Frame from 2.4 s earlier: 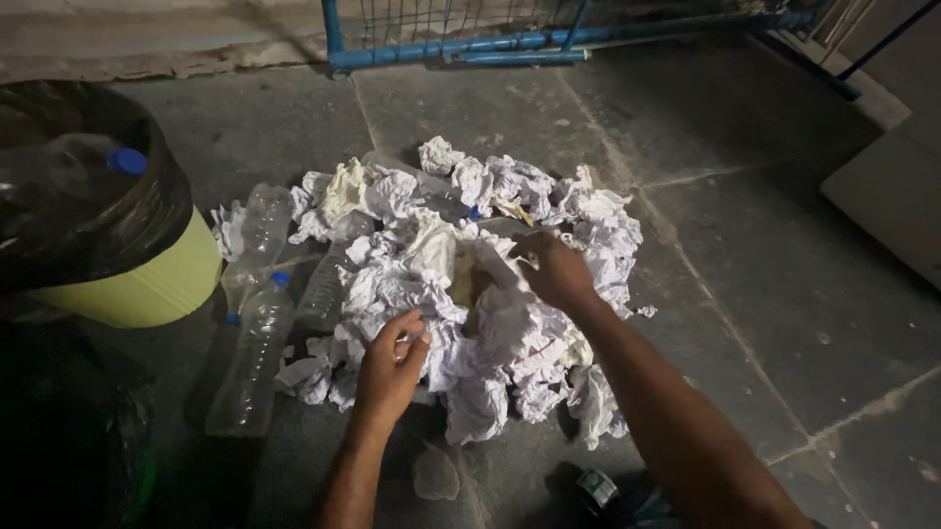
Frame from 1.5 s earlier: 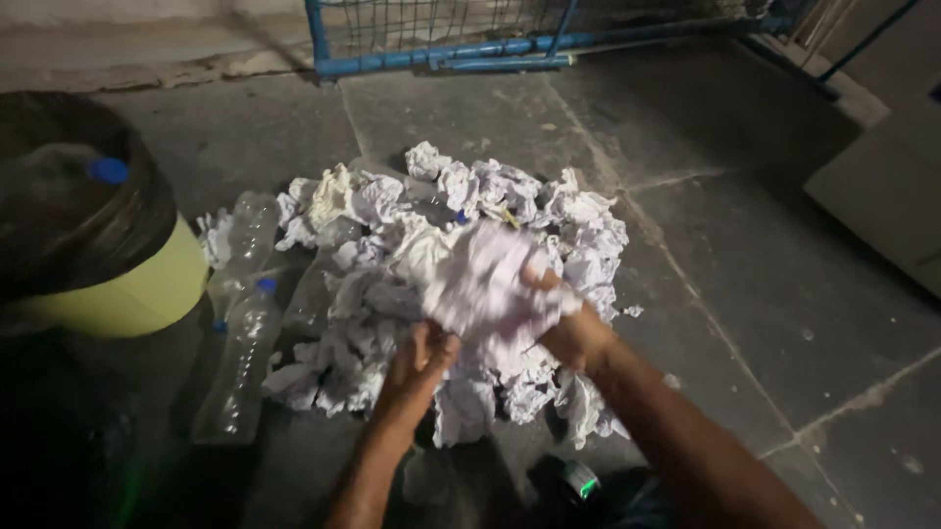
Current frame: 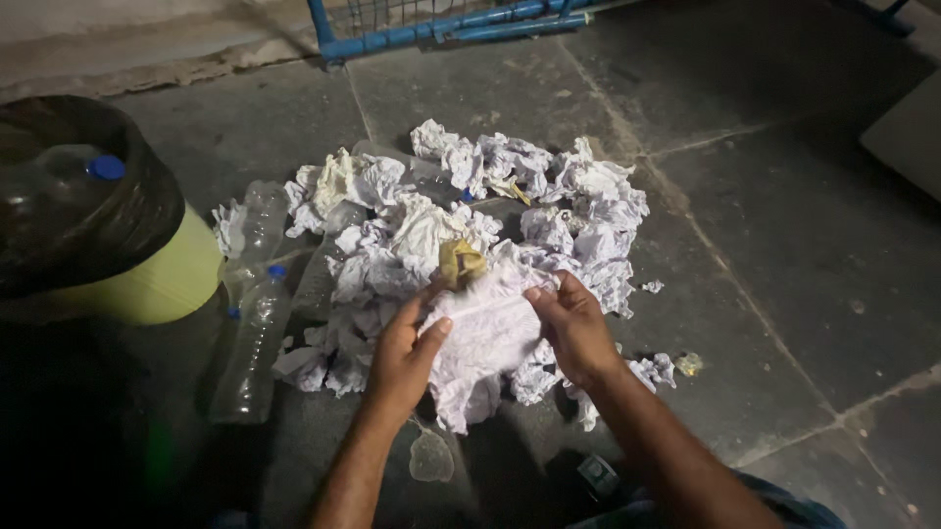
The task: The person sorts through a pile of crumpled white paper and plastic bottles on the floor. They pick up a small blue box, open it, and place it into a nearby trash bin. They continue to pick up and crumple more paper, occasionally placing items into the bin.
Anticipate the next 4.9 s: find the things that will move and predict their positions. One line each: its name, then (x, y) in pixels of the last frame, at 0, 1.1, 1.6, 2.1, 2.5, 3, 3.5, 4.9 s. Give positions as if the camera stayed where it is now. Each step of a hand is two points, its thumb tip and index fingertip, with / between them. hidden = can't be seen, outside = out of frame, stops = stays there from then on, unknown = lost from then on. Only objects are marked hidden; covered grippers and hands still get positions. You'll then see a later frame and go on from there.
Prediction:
large crumpled white paper sheet: (482, 326) (450, 322) (492, 351) (511, 322) (513, 304) (526, 289) (514, 306) (505, 330)
left hand: (447, 324)/(442, 289) (411, 334)/(407, 294) (476, 309)/(468, 275) (475, 258)/(469, 284) (471, 239)/(454, 280) (492, 301)/(489, 285) (471, 262)/(468, 268) (486, 253)/(474, 258)
right hand: (529, 293)/(523, 284) (529, 297)/(505, 288) (522, 294)/(516, 285) (547, 258)/(534, 270) (570, 247)/(569, 283) (601, 233)/(583, 233) (569, 252)/(559, 247) (557, 262)/(548, 266)

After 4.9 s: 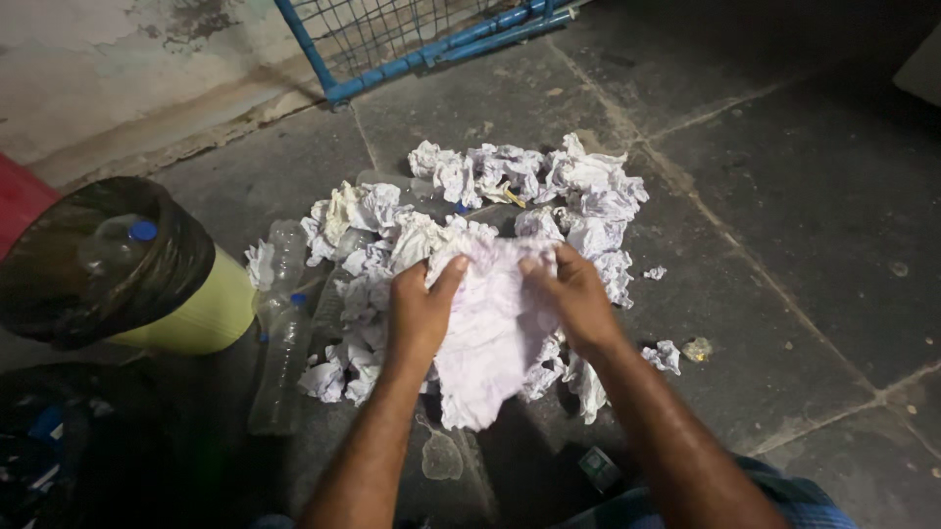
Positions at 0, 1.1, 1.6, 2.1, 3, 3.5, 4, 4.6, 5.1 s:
large crumpled white paper sheet: (485, 332) (406, 390) (500, 342) hidden hidden hidden hidden hidden hidden
left hand: (458, 262)/(454, 267) (392, 363)/(409, 349) (498, 367)/(489, 356) (483, 357)/(510, 356) (284, 402)/(356, 333) outside (17, 515)/outside (237, 423)/(181, 366) (518, 387)/(502, 330)
right hand: (526, 263)/(522, 267) (416, 428)/(408, 398) (505, 304)/(488, 302) (485, 329)/(483, 320) (336, 288)/(354, 317) outside (17, 482)/outside (255, 416)/(230, 350) (661, 317)/(672, 274)

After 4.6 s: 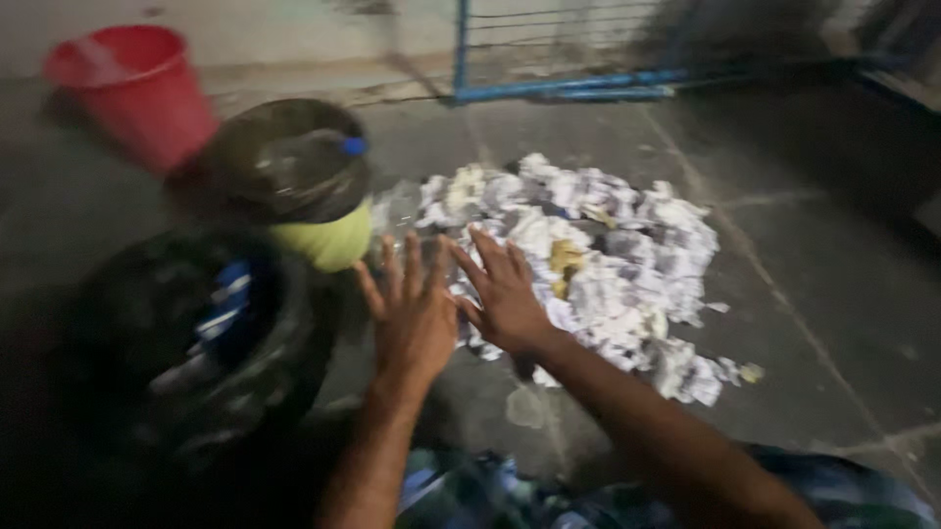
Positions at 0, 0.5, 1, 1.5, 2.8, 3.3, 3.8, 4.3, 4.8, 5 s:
small clear plastic wrapper: (751, 373) (751, 373) hidden hidden (621, 315) (619, 319) (608, 319) (619, 285) (667, 259) (666, 265)
small white paper scrap: (726, 370) (726, 370) (717, 338) (708, 308) (597, 324) (570, 326) (568, 318) (587, 297) (647, 278) (645, 278)
left hand: (449, 297)/(438, 237) (636, 346)/(637, 297) (606, 398)/(596, 373) (605, 390)/(598, 360) (610, 328)/(600, 309) (592, 324)/(590, 321) (588, 315)/(585, 315) (607, 295)/(602, 295) (663, 277)/(657, 273) (658, 276)/(653, 272)
right hand: (450, 300)/(454, 242) (730, 337)/(742, 307) (678, 386)/(686, 350) (688, 310)/(697, 297) (622, 322)/(622, 301) (623, 322)/(616, 312) (619, 316)/(612, 309) (647, 283)/(643, 280) (662, 269)/(647, 277) (667, 268)/(658, 272)

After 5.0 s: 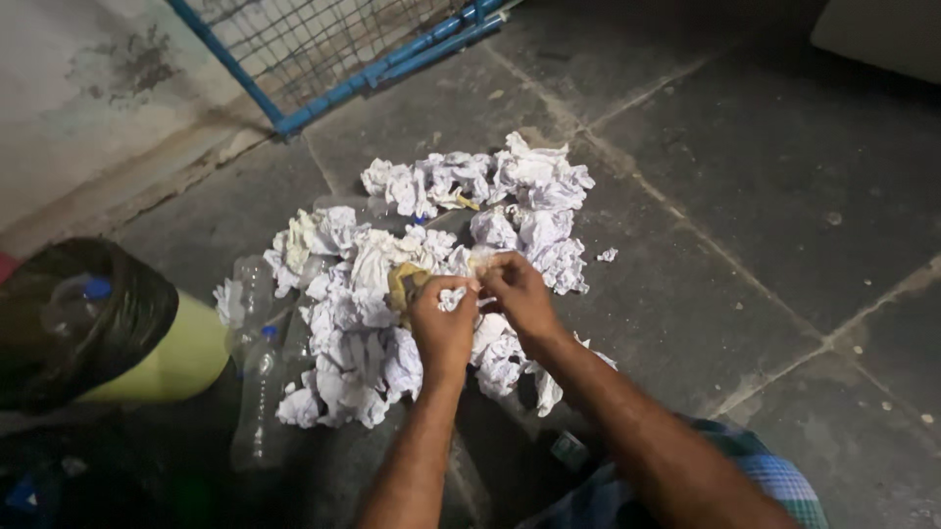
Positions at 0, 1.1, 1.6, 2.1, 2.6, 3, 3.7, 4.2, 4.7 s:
small clear plastic wrapper: (479, 267) (479, 286) (477, 289) (459, 292) (466, 302) hidden hidden hidden hidden
small white paper scrap: (451, 300) (444, 298) (441, 296) (420, 294) (428, 303) (444, 297) (468, 297) (467, 287) (456, 291)
left hand: (469, 287)/(461, 286) (469, 286)/(463, 276) (467, 287)/(462, 282) (435, 278)/(430, 281) (451, 290)/(447, 289) (441, 298)/(446, 280) (458, 293)/(454, 293) (437, 288)/(441, 288) (417, 292)/(430, 300)
right hand: (483, 269)/(481, 273) (493, 262)/(491, 274) (491, 269)/(494, 277) (482, 285)/(480, 287) (479, 291)/(479, 294) (492, 292)/(479, 264) (480, 284)/(479, 288) (483, 274)/(483, 278) (496, 264)/(495, 279)

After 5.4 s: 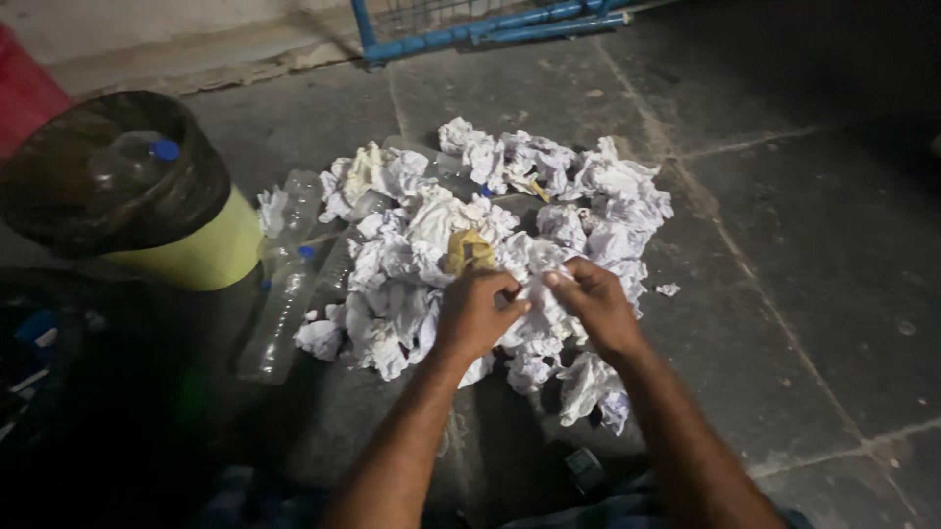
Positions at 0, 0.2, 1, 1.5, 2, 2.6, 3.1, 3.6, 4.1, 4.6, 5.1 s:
small white paper scrap: (538, 288) (525, 282) (531, 296) (530, 296) (490, 317) (493, 325) (496, 330) (501, 337) (506, 343) hidden hidden
left hand: (530, 303)/(516, 290) (516, 279)/(500, 284) (522, 263)/(513, 278) (507, 275)/(519, 264) (477, 315)/(483, 303) (482, 338)/(487, 323) (490, 345)/(502, 331) (514, 344)/(517, 335) (508, 346)/(510, 351) (400, 327)/(387, 315) outside
right hand: (551, 274)/(553, 285) (560, 271)/(554, 269) (548, 281)/(546, 287) (560, 277)/(564, 261) (501, 327)/(492, 291) (477, 364)/(469, 321) (495, 353)/(486, 316) (530, 309)/(514, 313) (512, 356)/(499, 314) (432, 319)/(422, 329) outside

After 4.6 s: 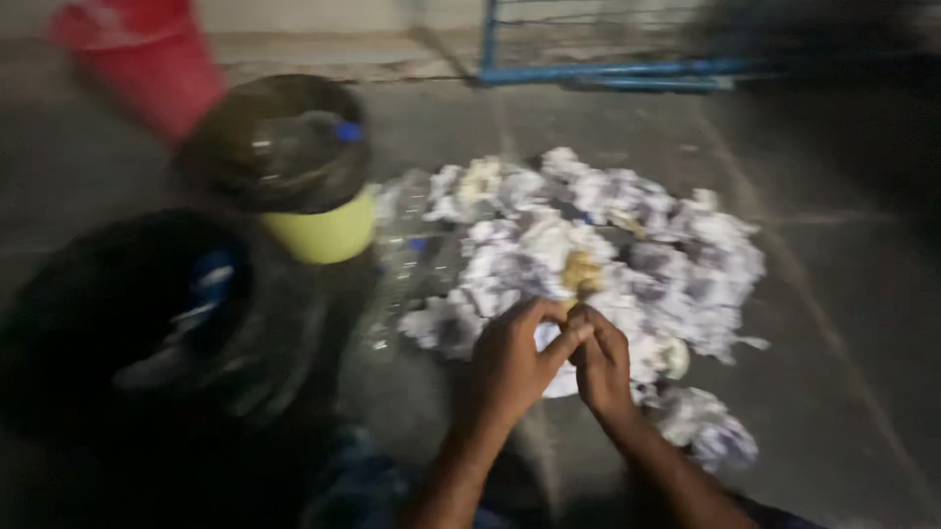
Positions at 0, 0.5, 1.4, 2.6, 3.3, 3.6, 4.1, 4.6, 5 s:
crumpled lavender-white written sheet: (723, 444) (723, 444) (723, 444) (692, 311) (700, 283) (694, 281) (686, 287) (739, 270) (704, 248)
crumpled off-white paper wad: (687, 416) (687, 416) (687, 416) (721, 270) (708, 229) (708, 229) (708, 229) hidden hidden
left hand: (587, 325)/(564, 313) (103, 279)/(139, 272) (565, 319)/(536, 254) (671, 362)/(644, 309) (672, 305)/(653, 274) (645, 262)/(633, 255) (602, 251)/(596, 252) (699, 280)/(698, 197) (634, 181)/(620, 183)
right hand: (580, 327)/(565, 335) (168, 276)/(140, 257) (574, 338)/(582, 277) (697, 302)/(720, 275) (682, 304)/(681, 281) (701, 307)/(699, 297) (735, 289)/(729, 288) (739, 293)/(732, 292) (740, 294)/(736, 296)

